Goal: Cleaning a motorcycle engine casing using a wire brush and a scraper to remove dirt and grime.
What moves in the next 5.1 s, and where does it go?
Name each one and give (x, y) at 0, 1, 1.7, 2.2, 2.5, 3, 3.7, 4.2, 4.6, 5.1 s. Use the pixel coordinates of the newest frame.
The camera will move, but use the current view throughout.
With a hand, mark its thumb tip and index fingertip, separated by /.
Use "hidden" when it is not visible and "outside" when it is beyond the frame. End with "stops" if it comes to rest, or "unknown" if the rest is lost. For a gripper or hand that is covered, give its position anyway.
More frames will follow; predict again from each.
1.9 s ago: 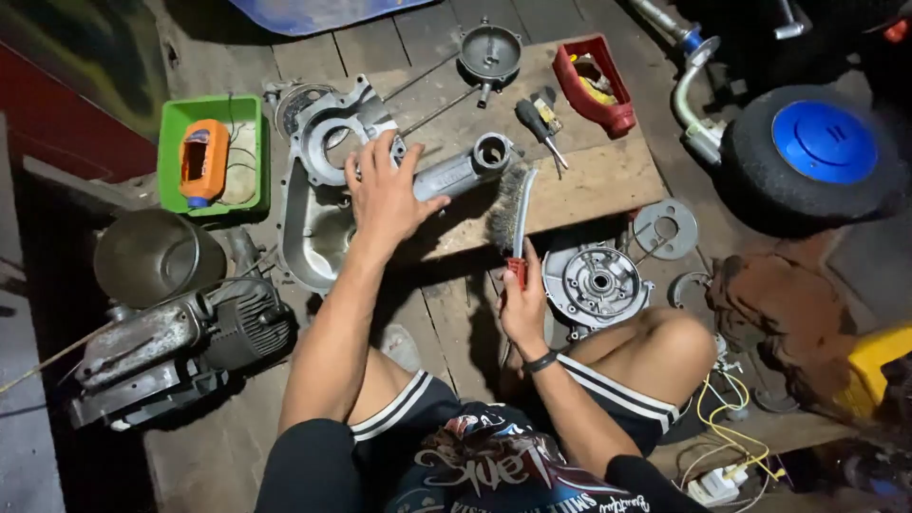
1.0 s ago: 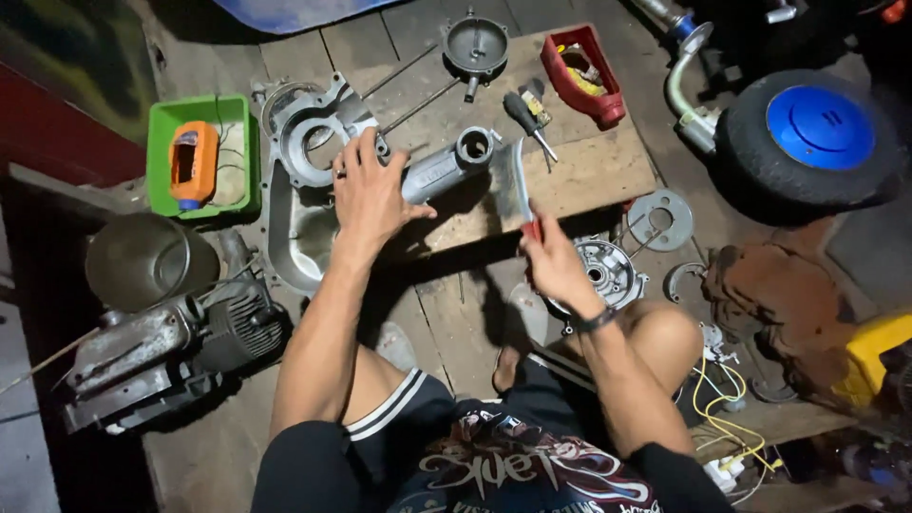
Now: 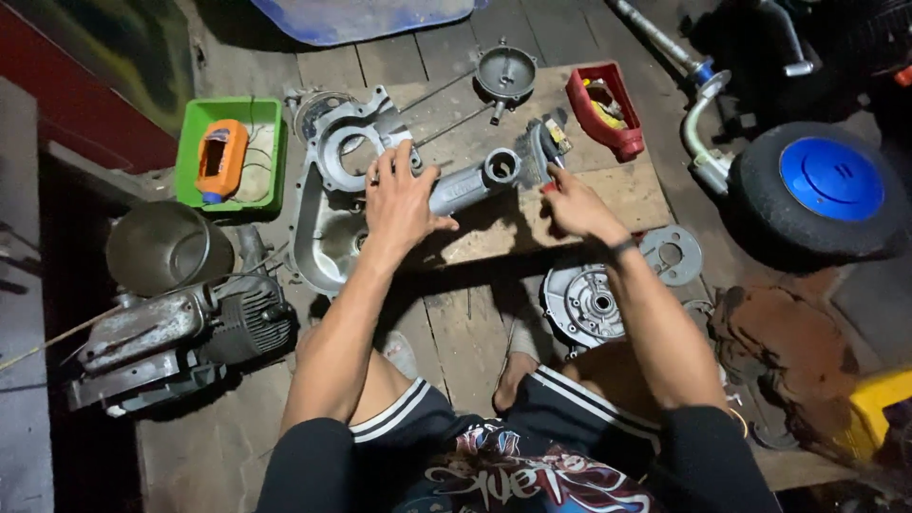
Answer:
wire brush with red handle: (542, 164) (545, 162) (550, 178) (542, 173) (554, 209) (548, 192) (565, 177) (564, 192) (554, 176) (556, 180)
right hand: (541, 195)/(543, 170) (537, 199)/(539, 166) (539, 209)/(542, 195) (536, 202)/(544, 169) (558, 242)/(558, 226) (548, 226)/(552, 198) (565, 215)/(572, 182) (566, 234)/(572, 200) (549, 210)/(558, 178) (554, 215)/(561, 180)

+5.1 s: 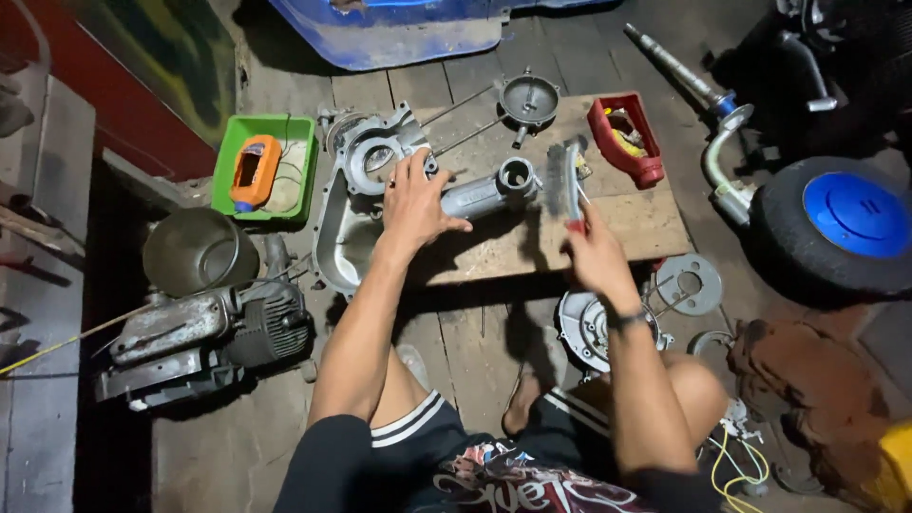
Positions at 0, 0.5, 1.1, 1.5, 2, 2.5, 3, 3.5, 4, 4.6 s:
wire brush with red handle: (570, 200) (580, 206) (568, 224) (557, 197) (553, 193) (559, 199) (561, 199) (569, 184) (562, 185) (580, 211)
right hand: (568, 233)/(575, 200) (571, 245)/(588, 209) (567, 266)/(574, 224) (556, 231)/(564, 196) (547, 223)/(557, 194) (555, 238)/(566, 205) (557, 236)/(566, 203) (567, 220)/(576, 184) (561, 219)/(566, 183) (585, 248)/(585, 220)

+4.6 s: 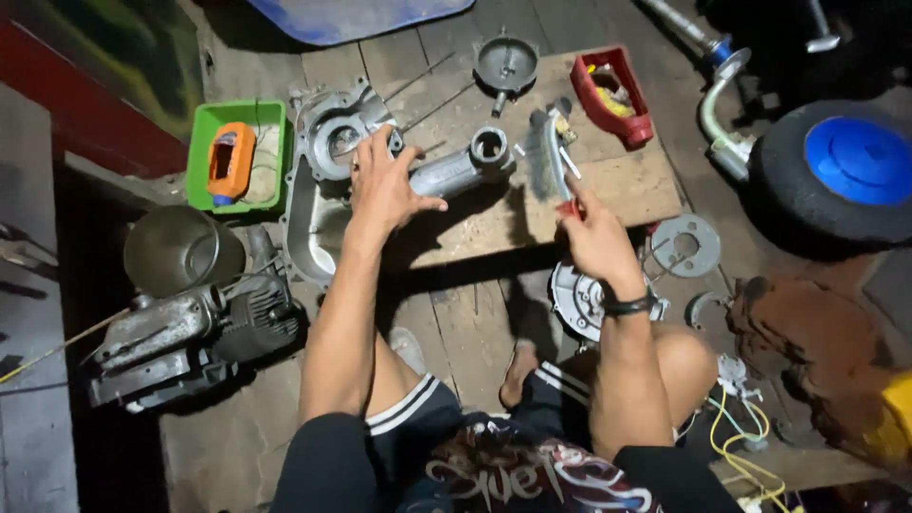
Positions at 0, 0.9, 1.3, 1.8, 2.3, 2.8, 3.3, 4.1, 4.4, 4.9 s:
wire brush with red handle: (554, 178) (536, 182) (530, 140) (493, 201) (526, 157) (529, 149) (494, 206) (499, 202) (520, 172) (502, 194)
left hand: (444, 212)/(419, 159) (440, 199)/(411, 149) (439, 200)/(413, 152) (437, 173)/(417, 151) (438, 182)/(415, 158) (439, 179)/(417, 153) (441, 174)/(419, 154) (432, 167)/(419, 157) stops
right hand: (561, 217)/(562, 187) (536, 214)/(551, 182) (521, 162)/(538, 140) (463, 230)/(497, 209) (503, 180)/(531, 165) (509, 171)/(531, 159) (469, 232)/(497, 213) (467, 229)/(495, 212) (492, 189)/(523, 177) (461, 222)/(500, 203)

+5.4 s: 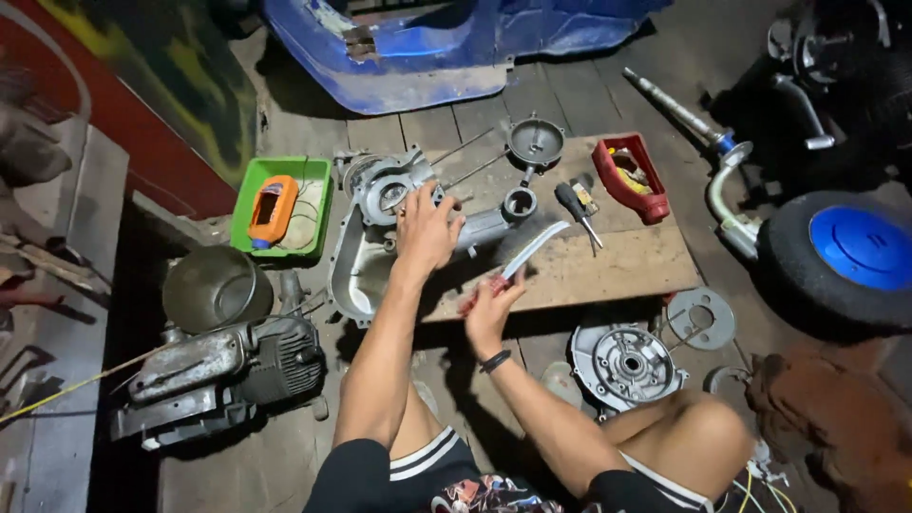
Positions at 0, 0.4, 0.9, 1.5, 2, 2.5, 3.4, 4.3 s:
wire brush with red handle: (517, 259) (514, 261) (522, 249) (527, 246) (530, 249) (557, 214) (555, 200) (558, 208)
right hand: (469, 283)/(512, 267) (480, 286)/(510, 268) (491, 274)/(518, 256) (489, 265)/(528, 253) (490, 274)/(529, 256) (546, 246)/(561, 215) (550, 236)/(563, 202) (540, 248)/(565, 211)

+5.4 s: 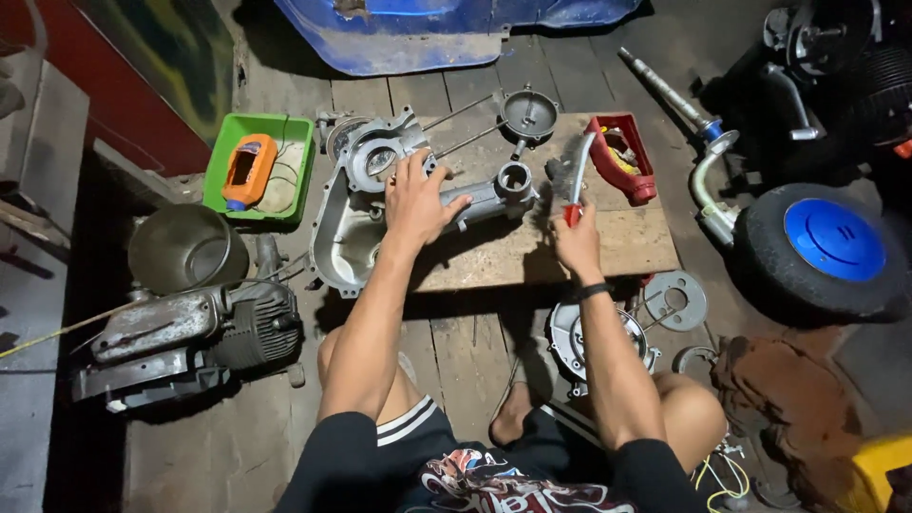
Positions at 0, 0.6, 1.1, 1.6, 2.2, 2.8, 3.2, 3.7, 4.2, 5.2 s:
wire brush with red handle: (576, 182) (584, 217) (579, 243) (567, 247) (555, 206) (570, 189) (569, 194) (564, 191) (571, 133) (538, 163)
right hand: (555, 218)/(579, 192) (578, 254)/(595, 228) (582, 277)/(587, 253) (575, 286)/(576, 258) (564, 238)/(566, 224) (582, 216)/(581, 209) (572, 220)/(571, 204) (566, 217)/(564, 203) (583, 152)/(588, 139) (546, 188)/(550, 172)

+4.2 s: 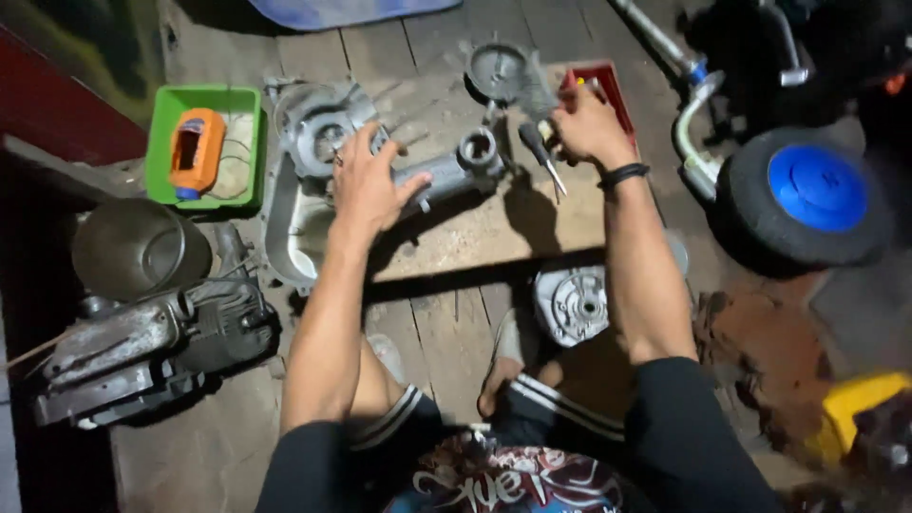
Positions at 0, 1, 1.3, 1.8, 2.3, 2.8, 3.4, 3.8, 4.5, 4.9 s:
wire brush with red handle: (546, 94) (512, 129) (528, 190) (528, 222) (578, 79) (540, 84) (514, 78) (510, 75) (512, 78) (513, 84)
silver engine casing: (353, 184) (347, 181) (355, 185) (357, 191) (362, 191) (365, 196) (365, 209) (367, 203) (358, 207) (358, 207)
left hand: (428, 178)/(399, 155) (424, 177)/(402, 150) (426, 179)/(406, 156) (423, 182)/(403, 159) (427, 182)/(407, 153) (427, 190)/(412, 156) (434, 204)/(418, 171) (310, 203)/(297, 199) (405, 221)/(373, 177) (397, 224)/(365, 173)
right hand: (559, 115)/(565, 99) (522, 157)/(525, 138) (534, 232)/(542, 204) (528, 263)/(539, 231) (570, 136)/(595, 87) (509, 120)/(522, 111) (480, 116)/(495, 108) (478, 111)/(492, 106) (476, 120)/(493, 119) (481, 123)/(493, 120)

